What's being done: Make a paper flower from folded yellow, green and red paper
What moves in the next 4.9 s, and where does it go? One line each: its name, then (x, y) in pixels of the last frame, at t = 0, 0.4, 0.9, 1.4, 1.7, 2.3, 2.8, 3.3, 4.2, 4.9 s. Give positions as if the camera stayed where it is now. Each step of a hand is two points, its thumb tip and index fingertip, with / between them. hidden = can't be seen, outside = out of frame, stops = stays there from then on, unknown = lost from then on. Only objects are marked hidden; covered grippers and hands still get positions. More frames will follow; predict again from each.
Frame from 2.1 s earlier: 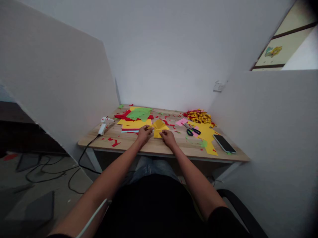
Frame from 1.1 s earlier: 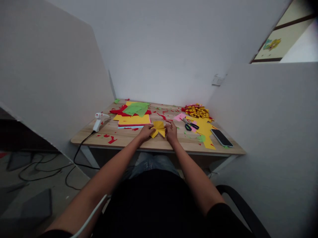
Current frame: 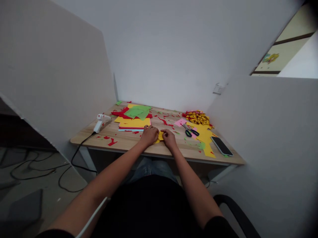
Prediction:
left hand: (159, 134)/(160, 133) (161, 135)/(160, 131) (158, 128)/(158, 126) (158, 127)/(158, 126) (159, 128)/(159, 127) (158, 127)/(159, 128) (158, 127)/(159, 126) (161, 133)/(157, 129) (160, 131)/(155, 127) (157, 126)/(157, 127)

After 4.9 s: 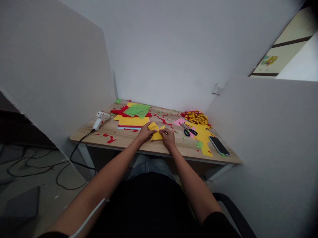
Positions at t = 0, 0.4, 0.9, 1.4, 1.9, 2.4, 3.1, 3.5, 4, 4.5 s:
left hand: (155, 125)/(156, 126) (153, 124)/(153, 123) (154, 125)/(154, 124) (155, 127)/(155, 126) (154, 125)/(154, 124) (155, 126)/(155, 124) (156, 129)/(150, 121) (154, 125)/(155, 124) stops

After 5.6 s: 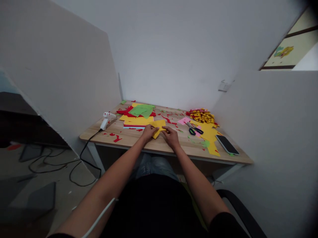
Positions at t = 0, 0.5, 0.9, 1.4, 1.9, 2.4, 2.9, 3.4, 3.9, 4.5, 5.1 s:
folded yellow paper: (158, 127) (158, 127) (158, 127) (158, 128) (158, 126) (161, 133) (160, 131) (160, 133) (161, 133) (161, 133) (161, 129)
right hand: (162, 130)/(162, 127) (163, 129)/(163, 126) (162, 130)/(162, 128) (161, 130)/(161, 128) (162, 130)/(162, 128) (166, 130)/(168, 122) (164, 131)/(165, 124) (162, 130)/(162, 128) (163, 129)/(163, 127) stops

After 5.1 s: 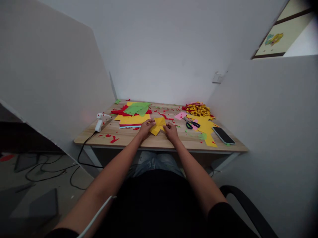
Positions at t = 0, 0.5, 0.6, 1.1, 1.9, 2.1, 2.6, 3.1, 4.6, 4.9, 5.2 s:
folded yellow paper: (158, 126) (159, 125) (160, 125) (159, 125) (160, 131) (159, 130) (160, 130) (159, 132) (155, 129) stops
left hand: (154, 120)/(155, 119) (158, 123)/(158, 122) (159, 125)/(159, 123) (158, 124)/(158, 121) (159, 126)/(158, 123) (157, 125)/(157, 122) (156, 126)/(157, 124) (158, 127)/(158, 127) (152, 121)/(153, 120) (155, 123)/(155, 123) (157, 128)/(152, 119)

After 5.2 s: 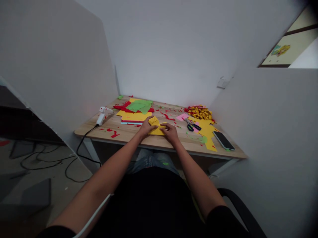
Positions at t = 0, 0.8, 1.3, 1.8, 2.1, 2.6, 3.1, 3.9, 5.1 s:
folded yellow paper: (157, 126) (158, 124) (159, 125) (159, 131) (160, 130) (160, 132) (159, 133) (157, 125) (158, 125)

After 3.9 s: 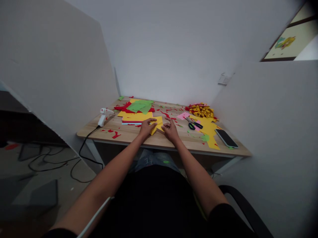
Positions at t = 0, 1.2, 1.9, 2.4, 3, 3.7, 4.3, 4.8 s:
right hand: (162, 126)/(164, 119) (163, 122)/(163, 118) (162, 120)/(162, 118) (159, 123)/(161, 118) (159, 123)/(158, 121) (158, 124)/(158, 121) unknown

